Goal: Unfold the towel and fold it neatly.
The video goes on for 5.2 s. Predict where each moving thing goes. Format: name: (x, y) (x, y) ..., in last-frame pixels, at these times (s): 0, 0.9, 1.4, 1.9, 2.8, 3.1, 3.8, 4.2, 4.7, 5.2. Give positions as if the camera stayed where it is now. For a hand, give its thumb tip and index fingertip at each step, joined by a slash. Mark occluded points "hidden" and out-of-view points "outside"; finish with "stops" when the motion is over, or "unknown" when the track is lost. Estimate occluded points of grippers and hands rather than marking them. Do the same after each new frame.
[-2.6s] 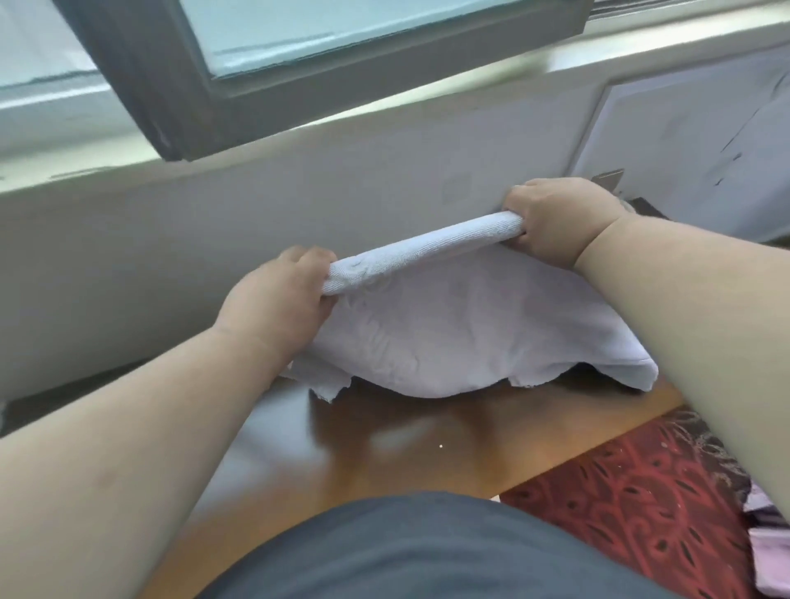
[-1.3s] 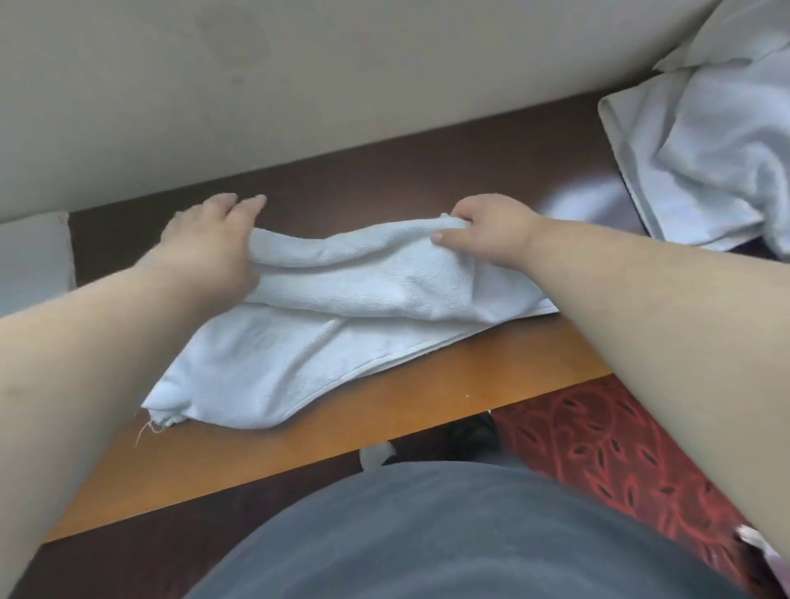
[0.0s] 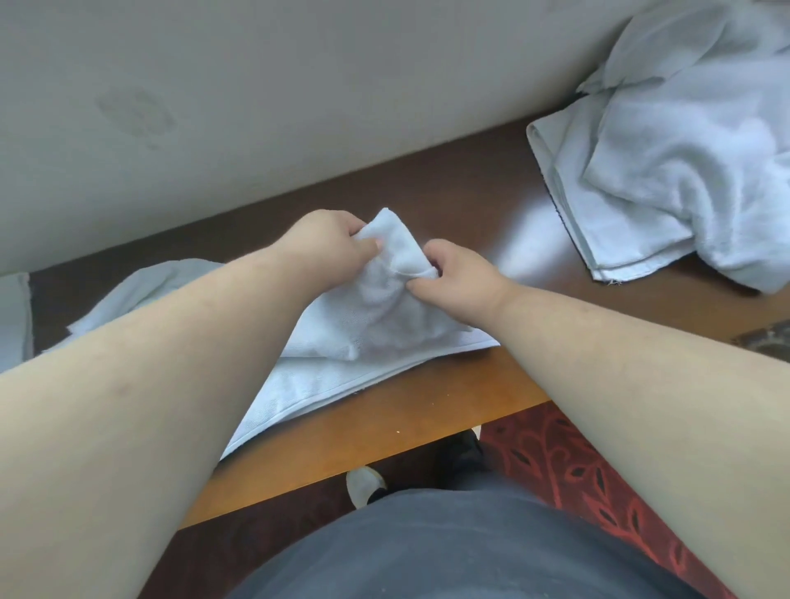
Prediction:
white embossed towel: (339, 327) (364, 316) (385, 321) (381, 322) (287, 316) (287, 316) (273, 341) (226, 377) (226, 376) (261, 357)
left hand: (382, 240)/(374, 240) (408, 148)/(408, 152) (456, 190)/(426, 191) (456, 186)/(437, 189) (317, 309)/(305, 278) (282, 359)/(253, 329) (121, 401)/(65, 409) (123, 394)/(123, 405) (139, 451)/(126, 466) (106, 300)/(98, 293)
right hand: (413, 283)/(425, 277) (466, 283)/(469, 285) (479, 312)/(498, 325) (493, 333)/(509, 334) (367, 273)/(357, 249) (344, 306)/(345, 262) (209, 327)/(194, 299) (100, 286)/(104, 287) (91, 274)/(95, 278) (101, 284)/(107, 283)

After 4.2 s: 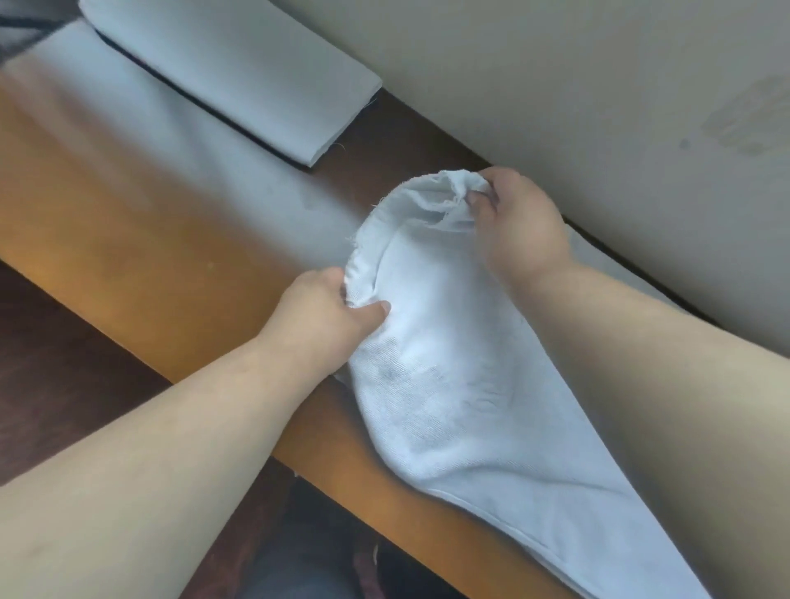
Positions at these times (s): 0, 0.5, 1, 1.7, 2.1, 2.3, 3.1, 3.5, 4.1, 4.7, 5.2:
white embossed towel: (494, 401) (485, 392) (487, 383) (480, 365) (480, 367) (481, 371) (477, 382) (468, 371) (467, 372) (464, 371) (452, 366)
left hand: (390, 301)/(366, 300) (334, 354)/(300, 344) (414, 177)/(407, 160) (409, 161)/(403, 141) (414, 140)/(412, 145) (427, 158)/(411, 163) (414, 148)/(403, 153) (412, 142)/(401, 146) (410, 169)/(400, 164) (410, 152)/(404, 156) (400, 118)/(389, 110)
right hand: (477, 188)/(468, 189) (445, 152)/(438, 157) (436, 166)/(433, 167) (434, 146)/(429, 149) (430, 147)/(423, 149) (431, 145)/(423, 150) (435, 185)/(450, 148) (420, 176)/(444, 145) (424, 178)/(439, 150) (416, 178)/(430, 151) (401, 178)/(419, 149)

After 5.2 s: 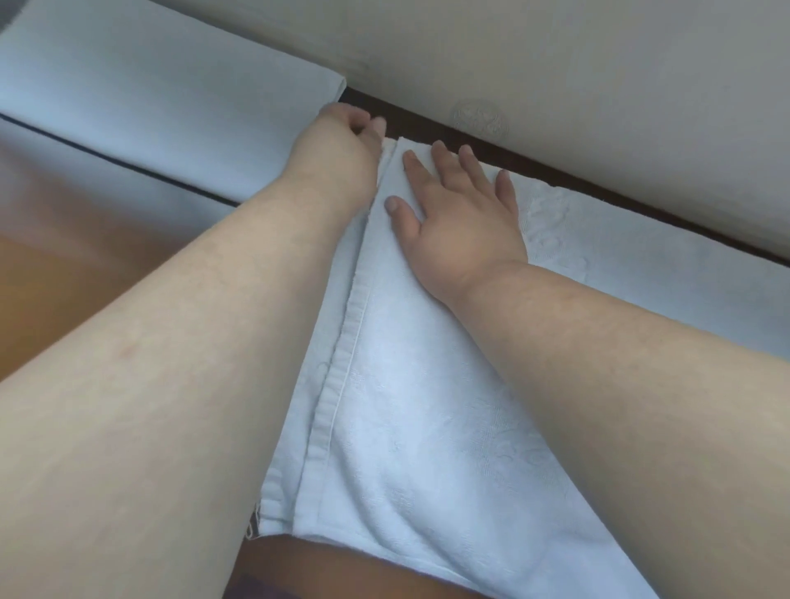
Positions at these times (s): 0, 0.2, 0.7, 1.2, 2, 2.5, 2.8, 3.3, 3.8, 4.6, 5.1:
white embossed towel: (518, 426) (533, 404) (549, 421) (539, 401) (560, 396) (566, 390) (533, 418) (480, 404) (498, 422) (522, 436) (532, 433)
left hand: (379, 118)/(364, 110) (368, 246)/(354, 246) (317, 389)/(294, 386) (290, 404)/(299, 401) (290, 401)/(266, 396) (308, 381)/(301, 362) (292, 344)/(265, 376) (259, 413)/(246, 426) (246, 412)/(230, 411) (240, 437)/(220, 430) (218, 468)/(221, 427)
right hand: (398, 196)/(412, 151) (399, 195)/(413, 150) (318, 370)/(289, 356) (316, 397)/(343, 275) (297, 493)/(321, 376) (297, 409)/(305, 343) (387, 245)/(396, 181) (273, 333)/(245, 286) (256, 331)/(255, 249) (328, 414)/(331, 438) (344, 399)/(327, 390)

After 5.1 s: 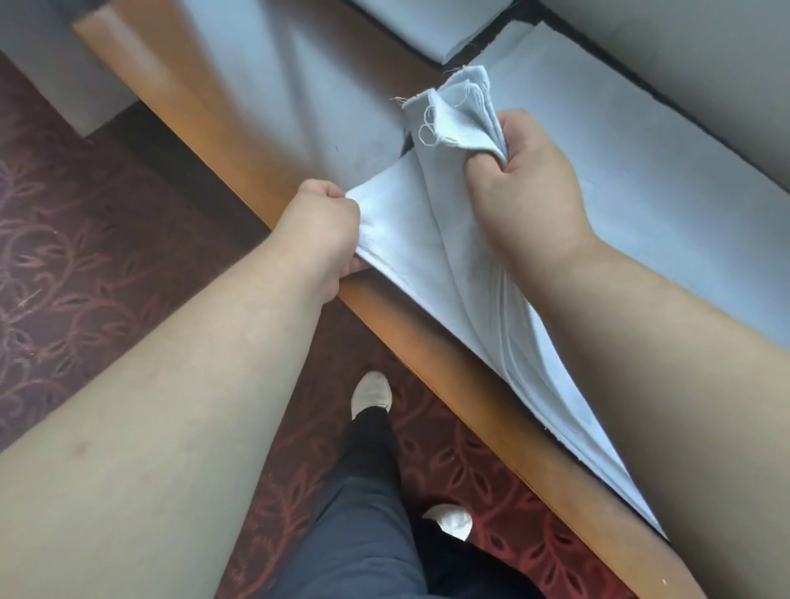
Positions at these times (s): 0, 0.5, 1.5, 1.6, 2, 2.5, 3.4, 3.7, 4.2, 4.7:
white embossed towel: (599, 247) (600, 243) (627, 297) (627, 297) (627, 297) (627, 297) (627, 297) (663, 297) (660, 298) (618, 256)
left hand: (343, 213)/(352, 189) (348, 199)/(340, 189) (604, 141)/(612, 93) (588, 117)/(589, 64) (654, 214)/(680, 169) (752, 383)/(779, 329) outside outside outside outside
right hand: (481, 146)/(468, 141) (360, 232)/(363, 242) (496, 285)/(522, 233) (491, 289)/(518, 237) (664, 273)/(692, 230) outside outside outside outside outside

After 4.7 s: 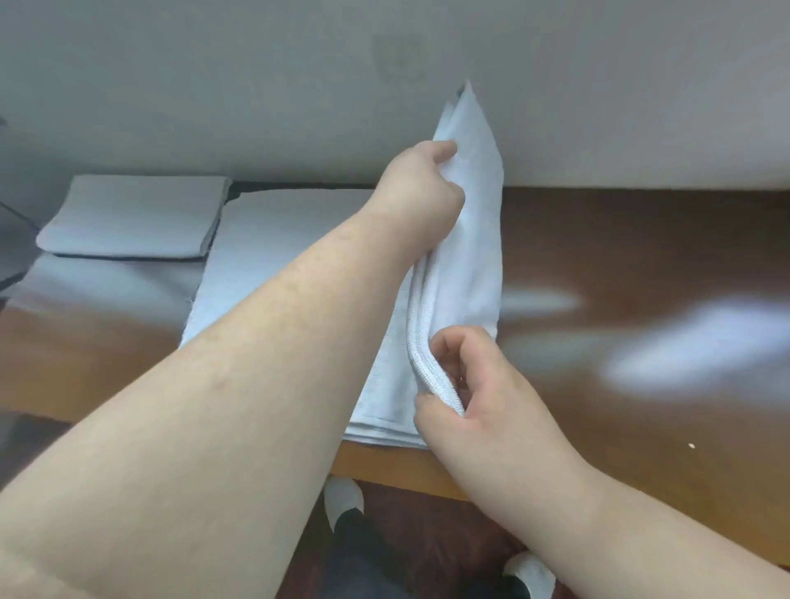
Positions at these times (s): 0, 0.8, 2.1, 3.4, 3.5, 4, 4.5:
white embossed towel: (364, 296) (335, 305) (340, 327) (398, 317) (404, 312) (378, 306) (365, 310)
left hand: (433, 192)/(449, 140) (208, 257)/(229, 223) (386, 293)/(383, 251) (515, 204)/(514, 205) (527, 208)/(524, 207) (418, 281)/(433, 247) (243, 307)/(245, 298)
right hand: (432, 405)/(418, 371) (153, 375)/(175, 353) (355, 351)/(409, 306) (487, 400)/(495, 406) (488, 397)/(502, 398) (490, 367)/(510, 324) (343, 271)/(359, 254)

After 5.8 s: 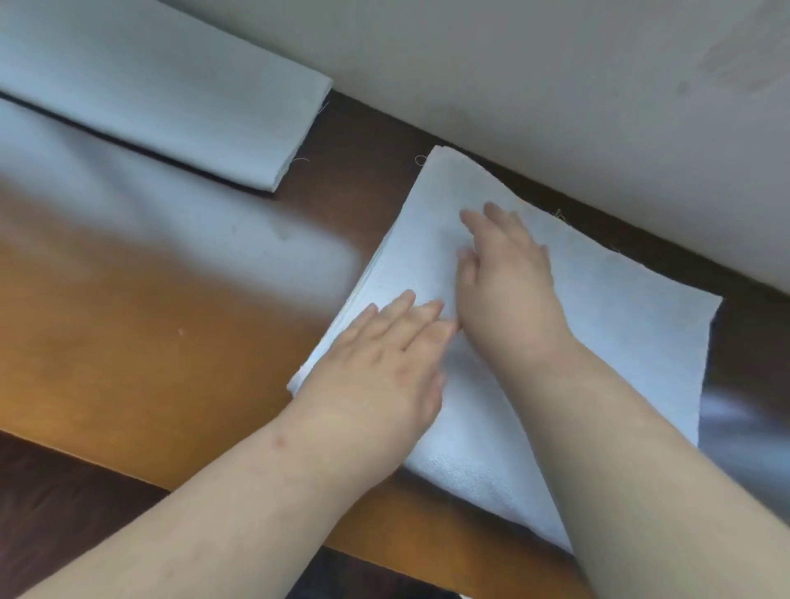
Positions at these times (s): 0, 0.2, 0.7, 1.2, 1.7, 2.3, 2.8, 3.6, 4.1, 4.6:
white embossed towel: (506, 340) (506, 340) (506, 340) (506, 340) (506, 340) (506, 340) (534, 340) (546, 327) (527, 290) (519, 290)
left hand: (431, 370)/(445, 312) (449, 387)/(447, 311) (520, 297)/(501, 231) (501, 232)/(485, 173) (502, 433)/(487, 346) (359, 436)/(387, 378) (351, 429)/(433, 395) (421, 242)/(400, 199) (472, 114)/(429, 131) (436, 177)/(386, 192)
right hand: (468, 247)/(470, 209) (512, 307)/(558, 267) (630, 306)/(663, 284) (599, 257)/(634, 237) (659, 456)/(692, 407) (606, 538)/(642, 441) (703, 547)/(667, 487) outside (729, 299)/(729, 299) (716, 298)/(710, 322)

